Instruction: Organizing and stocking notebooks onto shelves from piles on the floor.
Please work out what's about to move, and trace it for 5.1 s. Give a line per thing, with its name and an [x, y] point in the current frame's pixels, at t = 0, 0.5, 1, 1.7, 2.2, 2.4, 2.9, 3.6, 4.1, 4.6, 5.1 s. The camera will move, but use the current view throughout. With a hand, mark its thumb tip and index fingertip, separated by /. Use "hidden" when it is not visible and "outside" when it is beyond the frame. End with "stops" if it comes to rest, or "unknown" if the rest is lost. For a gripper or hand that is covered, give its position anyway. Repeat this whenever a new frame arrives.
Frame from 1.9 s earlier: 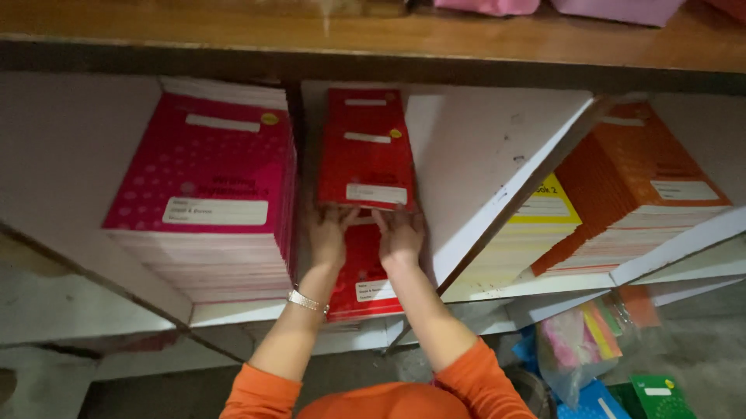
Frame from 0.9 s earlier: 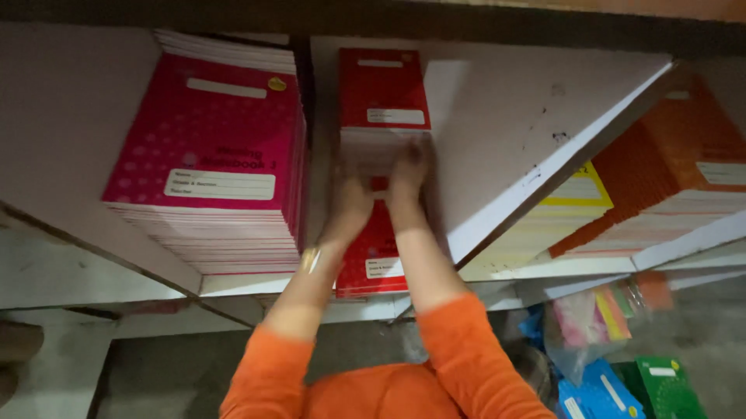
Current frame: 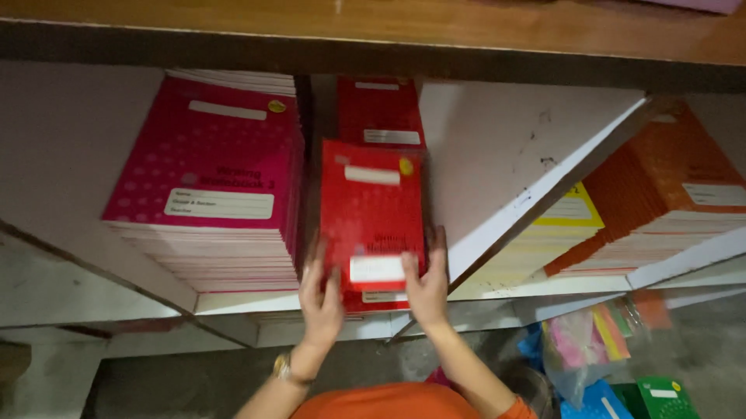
bundle of red notebooks: [373, 213] [384, 113] [387, 105] [367, 90] [367, 90] [367, 90] [367, 90] hidden hidden hidden hidden
bundle of red notebooks: [373, 298] [373, 298] [373, 298] [365, 246] [364, 240] [367, 234] [357, 143] [382, 80] [346, 56] stops
bundle of red notebooks: hidden hidden hidden hidden hidden [359, 244] [359, 244] [359, 244] [358, 234] [367, 223] [361, 126]
left hand: [336, 270]/[326, 238] [355, 151]/[334, 140] [349, 130]/[343, 125] [348, 286]/[331, 266] [345, 268]/[324, 239] [353, 265]/[343, 248] [326, 179]/[305, 159] [342, 121]/[342, 109] [335, 254]/[327, 226] [337, 265]/[333, 237] [323, 160]/[309, 141]
right hand: [402, 253]/[423, 227] [412, 148]/[419, 147] [407, 135]/[409, 140] [383, 242]/[388, 218] [392, 246]/[395, 224] [392, 242]/[398, 220] [393, 190]/[405, 178] [401, 125]/[403, 126] [380, 222]/[383, 200] [393, 237]/[396, 213] [401, 170]/[408, 162]

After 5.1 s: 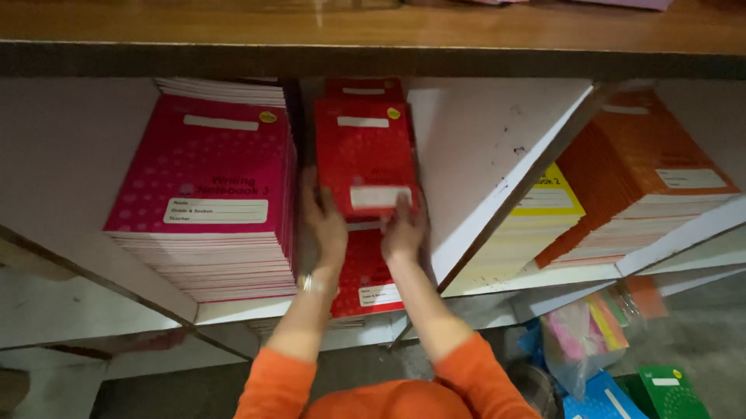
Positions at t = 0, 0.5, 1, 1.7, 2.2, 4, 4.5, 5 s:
bundle of red notebooks: [365, 158] [380, 107] [374, 112] [374, 112] hidden hidden hidden hidden
bundle of red notebooks: [365, 268] [365, 268] [365, 268] [374, 248] [363, 138] [400, 95] hidden hidden
left hand: [326, 189]/[311, 170] [345, 142]/[337, 122] [343, 158]/[338, 148] [351, 279]/[338, 249] [328, 176]/[306, 160] unknown
right hand: [403, 195]/[410, 186] [402, 139]/[403, 139] [398, 152]/[395, 151] [394, 260]/[396, 238] [393, 192]/[410, 178] [435, 249]/[459, 248] [443, 223]/[470, 213] [477, 291]/[473, 288]

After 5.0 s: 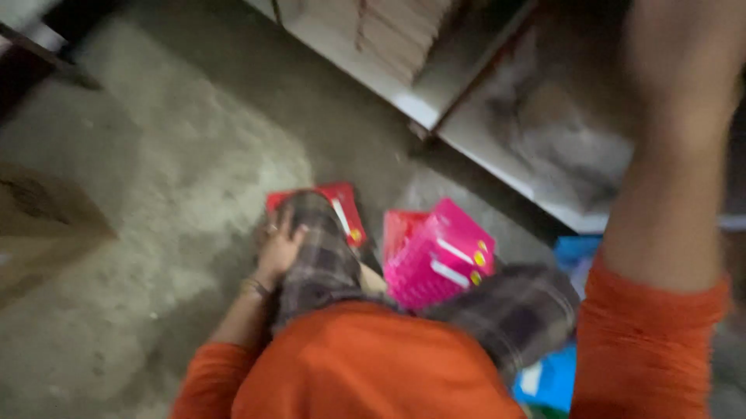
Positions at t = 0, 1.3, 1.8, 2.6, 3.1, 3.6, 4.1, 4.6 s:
red writing notebook: [332, 209] [332, 209] [311, 210] [330, 173] [366, 214] [432, 226] [440, 266] [437, 266]
left hand: [308, 226]/[295, 205] [336, 178]/[321, 162] [313, 200]/[307, 185] [328, 170]/[326, 154] [348, 192]/[339, 165] [449, 240]/[456, 204] [315, 208]/[312, 186] [322, 194]/[322, 181]
right hand: [629, 25]/[623, 24] [555, 317]/[560, 298] [417, 266]/[424, 255] [409, 226]/[415, 223] [406, 179]/[402, 170] [459, 226]/[460, 210] [466, 252]/[492, 244] [412, 243]/[430, 220]

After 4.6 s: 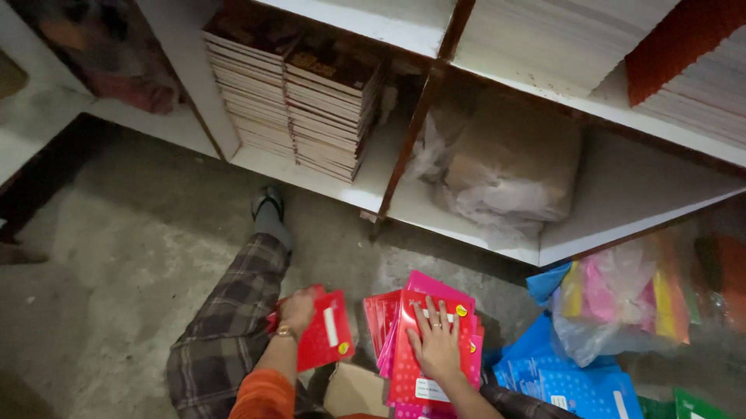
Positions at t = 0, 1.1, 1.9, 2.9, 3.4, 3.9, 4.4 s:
red writing notebook: [317, 331] [378, 271] [435, 350] [442, 348] stops
red writing notebook: hidden [309, 327] [309, 327] [308, 326] [354, 300] [366, 297] [403, 291]
left hand: [311, 303]/[308, 291] [387, 298]/[383, 266] [395, 360]/[378, 375] [295, 311]/[294, 305] [335, 291]/[329, 265] [324, 268]/[307, 239] [340, 293]/[338, 284]
right hand: [408, 329]/[418, 302] [398, 283]/[387, 278] [467, 368]/[476, 374] [328, 340]/[325, 329] [360, 262]/[363, 238] [386, 273]/[378, 265] [423, 283]/[426, 270]

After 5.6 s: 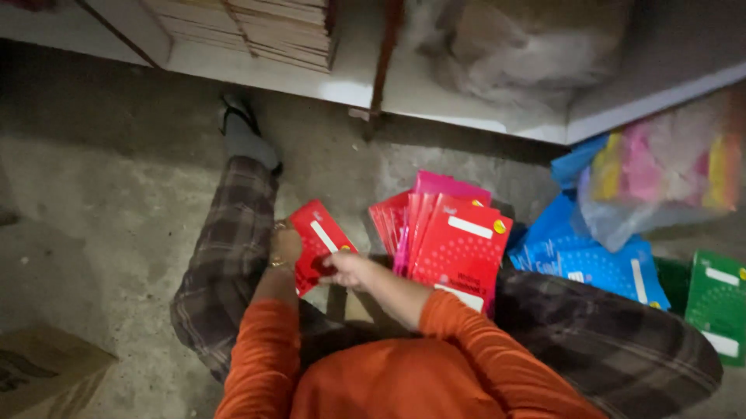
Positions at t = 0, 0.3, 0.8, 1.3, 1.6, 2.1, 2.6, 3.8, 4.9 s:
red writing notebook: [315, 242] [315, 233] [323, 185] [328, 189] [336, 172] [454, 231] [452, 247] stops
red writing notebook: hidden hidden [260, 248] [260, 248] [260, 248] [260, 248] [312, 237] [300, 209] [387, 183]
left hand: [295, 232]/[286, 217] [299, 226]/[293, 213] [313, 190]/[299, 165] [304, 191]/[285, 169] [294, 181]/[278, 154] [422, 216]/[414, 193] [318, 214]/[318, 213] [304, 198]/[305, 184] [350, 175]/[337, 151]
right hand: [325, 259]/[322, 254] [328, 252]/[325, 249] [334, 188]/[331, 160] [322, 193]/[310, 153] [424, 146]/[407, 161] [493, 231]/[494, 232] [364, 235]/[356, 234] [332, 217]/[334, 213] [460, 140]/[451, 131]

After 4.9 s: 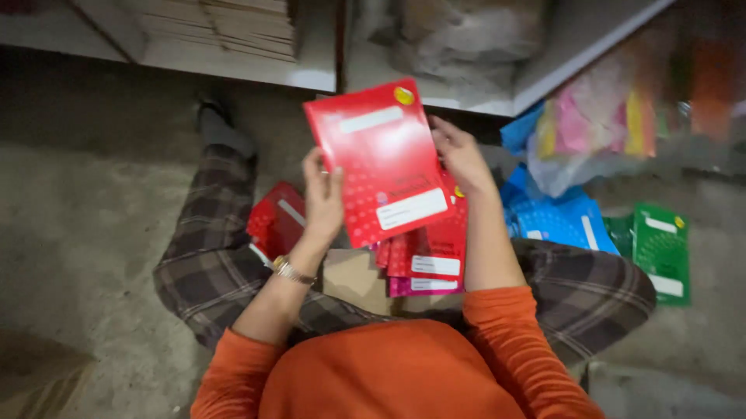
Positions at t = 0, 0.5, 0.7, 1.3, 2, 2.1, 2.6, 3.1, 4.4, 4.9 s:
red writing notebook: [377, 161] [432, 222] [431, 228] [414, 222] [414, 222] [414, 222] [414, 222] hidden hidden hidden
red writing notebook: [277, 221] [277, 221] [277, 221] [299, 230] [282, 189] [295, 191] [271, 185] [412, 215] [418, 227] [416, 221]
red writing notebook: hidden hidden hidden hidden [268, 230] [268, 230] [268, 230] [268, 230] [303, 220] [311, 203]
left hand: [338, 169]/[323, 150] [400, 216]/[387, 198] [405, 222]/[388, 204] [292, 238]/[276, 221] [290, 199]/[277, 177] [287, 199]/[269, 175] [251, 196]/[226, 177] [383, 205]/[369, 182] [286, 206]/[284, 198] [288, 211]/[263, 185]
right hand: [433, 135]/[425, 129] [457, 208]/[466, 189] [458, 222]/[478, 196] [313, 260]/[306, 257] [293, 182]/[285, 158] [298, 172]/[290, 145] [343, 174]/[342, 169] [450, 200]/[448, 198] [426, 199]/[439, 196] [285, 180]/[273, 145]

